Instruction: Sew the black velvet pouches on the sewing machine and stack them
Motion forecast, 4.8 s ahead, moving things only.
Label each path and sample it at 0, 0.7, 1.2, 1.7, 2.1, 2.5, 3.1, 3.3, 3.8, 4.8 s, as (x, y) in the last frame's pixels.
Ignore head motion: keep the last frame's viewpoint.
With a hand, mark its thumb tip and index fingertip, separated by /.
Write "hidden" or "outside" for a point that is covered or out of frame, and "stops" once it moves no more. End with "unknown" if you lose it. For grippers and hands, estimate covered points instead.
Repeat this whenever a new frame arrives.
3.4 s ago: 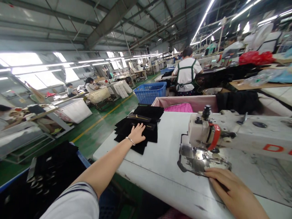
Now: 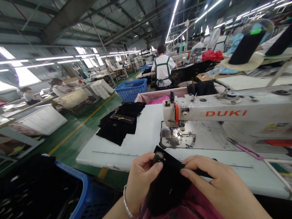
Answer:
black velvet zipper pouch: (167, 181) (166, 186) (143, 176) (152, 145) (150, 143) (151, 143) (153, 142) stops
left hand: (164, 164)/(163, 162) (165, 162)/(164, 163) (159, 145)/(159, 146) unknown
right hand: (184, 170)/(185, 175) (184, 166)/(187, 174) (170, 166)/(157, 160) (178, 146)/(170, 143) (176, 147)/(169, 143) (177, 147)/(169, 143) (195, 150)/(178, 143) (191, 143)/(184, 140) (179, 165)/(179, 158) (183, 170)/(177, 168)

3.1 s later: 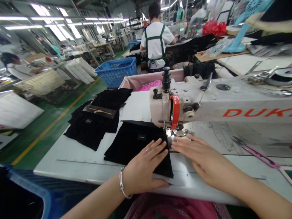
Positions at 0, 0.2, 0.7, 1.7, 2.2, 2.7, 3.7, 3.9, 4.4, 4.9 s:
black velvet zipper pouch: (139, 146) (139, 145) (140, 145) (141, 145) (140, 138) (141, 138) (138, 118) (139, 117) (137, 114) (161, 190)
left hand: (166, 178)/(169, 149) (156, 170)/(167, 158) (151, 154)/(155, 146) (164, 176)/(172, 172) (163, 168)/(169, 168) (162, 169)/(168, 170) (161, 132)/(164, 133) (161, 129)/(164, 131) (146, 126)/(152, 124) (165, 164)/(164, 163)
right hand: (192, 156)/(172, 148) (187, 145)/(178, 140) (171, 177)/(171, 168) (177, 187)/(169, 184) (175, 184)/(166, 178) (177, 178)/(168, 167) (171, 148)/(167, 141) (171, 147)/(167, 141) (180, 140)/(178, 136) (176, 144)/(171, 141)

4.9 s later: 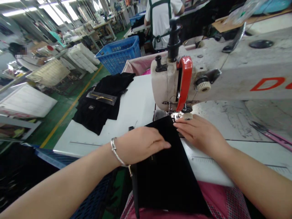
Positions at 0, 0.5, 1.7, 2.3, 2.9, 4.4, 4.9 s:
black velvet zipper pouch: (164, 172) (156, 159) (151, 162) (153, 163) (150, 157) (144, 116) (144, 116)
stack of black velvet pouches: (96, 108) (96, 108) (96, 108) (96, 108) (96, 108) (96, 108) (105, 126)
left hand: (169, 149)/(168, 147) (162, 126)/(171, 120) (163, 198)/(173, 184) (168, 203)/(177, 198) (170, 200)/(175, 198) (118, 115)/(120, 110) (107, 127)/(105, 122)
right hand: (181, 130)/(176, 126) (178, 137)/(170, 132) (172, 198)/(171, 196) (179, 205)/(175, 208) (187, 205)/(178, 195) (179, 154)/(174, 145) unknown

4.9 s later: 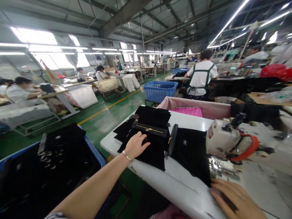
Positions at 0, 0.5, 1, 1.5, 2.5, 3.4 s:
stack of black velvet pouches: (146, 140) (143, 145) (141, 138) (142, 140) (143, 134) (144, 136)
left hand: (150, 142)/(149, 137) (121, 156)/(122, 147) (131, 150)/(126, 148) (127, 144)/(127, 145) (130, 141)/(134, 138) (127, 140)/(130, 140)

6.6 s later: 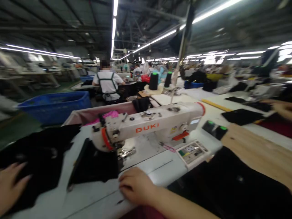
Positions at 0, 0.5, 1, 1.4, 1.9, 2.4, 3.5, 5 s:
black velvet zipper pouch: (96, 164) (98, 159) (98, 161) (97, 162) (97, 153) (96, 145) (94, 146) (93, 206)
right hand: (120, 192)/(119, 192) (126, 178)/(123, 181) (124, 173)/(121, 176) (125, 178)/(117, 179) (124, 173)/(116, 168) (124, 172)/(118, 167) (125, 170)/(118, 169) (126, 176)/(119, 175)

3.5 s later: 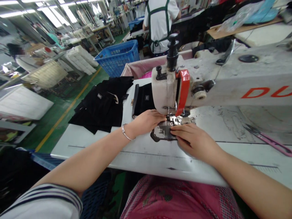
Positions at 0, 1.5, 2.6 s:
black velvet zipper pouch: (145, 101) (146, 151) (144, 137)
left hand: (161, 121)/(168, 121) (167, 140)/(173, 131) (174, 164)/(176, 149)
right hand: (179, 138)/(170, 134) (179, 145)/(171, 140) (183, 146)/(173, 142)

